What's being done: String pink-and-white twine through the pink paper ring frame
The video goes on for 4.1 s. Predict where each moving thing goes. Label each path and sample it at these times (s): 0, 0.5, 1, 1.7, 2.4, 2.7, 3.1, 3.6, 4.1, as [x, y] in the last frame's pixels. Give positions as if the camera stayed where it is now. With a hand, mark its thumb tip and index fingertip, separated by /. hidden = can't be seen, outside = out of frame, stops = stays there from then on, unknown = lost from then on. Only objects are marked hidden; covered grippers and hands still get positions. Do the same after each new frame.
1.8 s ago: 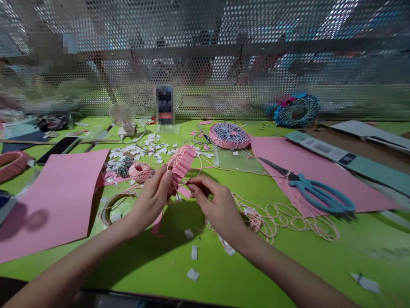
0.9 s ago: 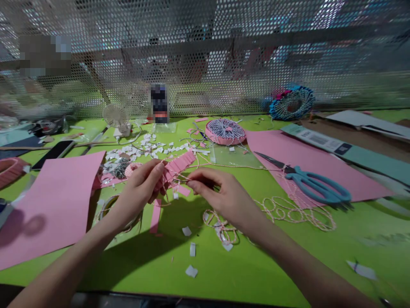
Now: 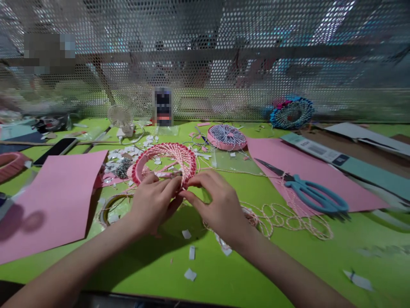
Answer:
pink paper ring frame: [165, 169] [165, 173] [134, 147] [119, 136] [163, 179] stops
pink-and-white twine: [256, 219] [258, 220] [247, 221] [242, 226] [270, 214] [249, 217] [250, 221] [244, 226] [246, 232]
thin dark needle: hidden hidden [289, 160] hidden hidden hidden hidden [267, 189] [267, 189]
left hand: [181, 190]/[181, 185] [185, 191]/[179, 191] [159, 162]/[152, 155] [144, 155]/[142, 145] [196, 213]/[203, 197] [147, 198]/[152, 204] [162, 202]/[174, 205] [188, 190]/[192, 183] [197, 188]/[201, 172]
right hand: [187, 189]/[188, 187] [204, 177]/[201, 183] [299, 135]/[282, 154] [224, 163]/[221, 174] [208, 211]/[207, 224] [282, 158]/[285, 172] [240, 186]/[243, 195] [202, 187]/[205, 195] [206, 183]/[206, 192]

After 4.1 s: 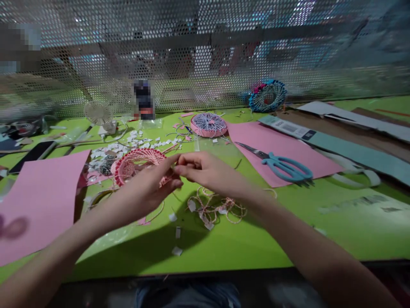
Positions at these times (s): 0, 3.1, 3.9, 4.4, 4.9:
pink-and-white twine: [215, 206] [201, 188] [186, 171] [178, 181] [129, 184]
right hand: [176, 168]/[179, 177] [182, 162]/[186, 170] [209, 155]/[206, 164] [218, 140]/[203, 146] [245, 135]/[243, 138]

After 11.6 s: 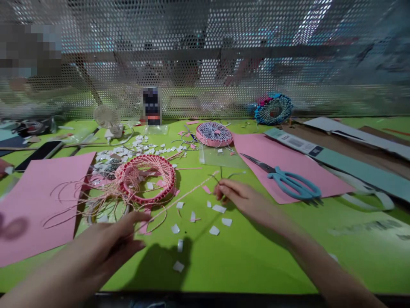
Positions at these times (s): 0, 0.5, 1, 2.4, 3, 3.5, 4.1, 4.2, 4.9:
pink paper ring frame: [147, 179] [147, 179] [147, 180] [171, 134] [168, 134] [156, 121] [164, 132] [165, 134] [175, 139]
pink-and-white twine: [112, 204] [109, 208] [106, 205] [100, 199] [93, 194] [92, 192] [88, 193] [89, 194] [92, 195]
thin dark needle: [220, 177] hidden hidden hidden hidden hidden [218, 165] [210, 168] [199, 177]
right hand: [218, 188]/[215, 200] [243, 164]/[235, 165] [271, 155]/[262, 147] [197, 197]/[188, 199] [222, 197]/[205, 198] [225, 180]/[214, 179] [239, 192]/[244, 178] [232, 197]/[232, 181] [212, 187]/[199, 180]

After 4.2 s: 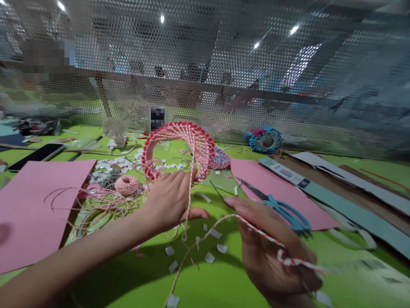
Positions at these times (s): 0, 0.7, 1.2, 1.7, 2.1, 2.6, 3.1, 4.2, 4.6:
pink paper ring frame: [178, 156] [185, 160] [185, 164] [184, 166] [185, 167] [186, 168] [186, 168] [190, 165] [190, 168]
thin dark needle: [219, 193] [206, 200] hidden hidden hidden hidden hidden hidden hidden
left hand: [213, 220]/[194, 175] [216, 215]/[197, 183] [208, 207]/[196, 182] [203, 202]/[195, 186] [196, 198]/[195, 187] [195, 198]/[195, 189] [193, 196]/[195, 189] [202, 201]/[197, 190] [195, 196]/[197, 189]
right hand: [237, 223]/[241, 209] [217, 211]/[207, 203] [212, 207]/[202, 198] [210, 208]/[200, 198] [208, 208]/[199, 201] [207, 206]/[202, 203] [211, 203]/[211, 202] [206, 199]/[201, 202] [203, 202]/[196, 205]

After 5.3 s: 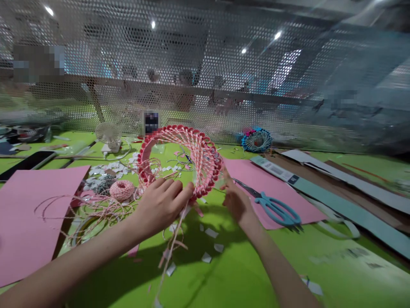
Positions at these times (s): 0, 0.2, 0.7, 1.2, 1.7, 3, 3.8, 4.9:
pink-and-white twine: [102, 211] [102, 211] [106, 209] [109, 209] [108, 208] [111, 209] [120, 208] [150, 217]
left hand: [189, 196]/[189, 188] [185, 192]/[186, 187] [191, 198]/[188, 192] [198, 207]/[189, 193] [193, 198]/[188, 186] [197, 203]/[191, 189] [199, 207]/[191, 190] [200, 207]/[191, 191]

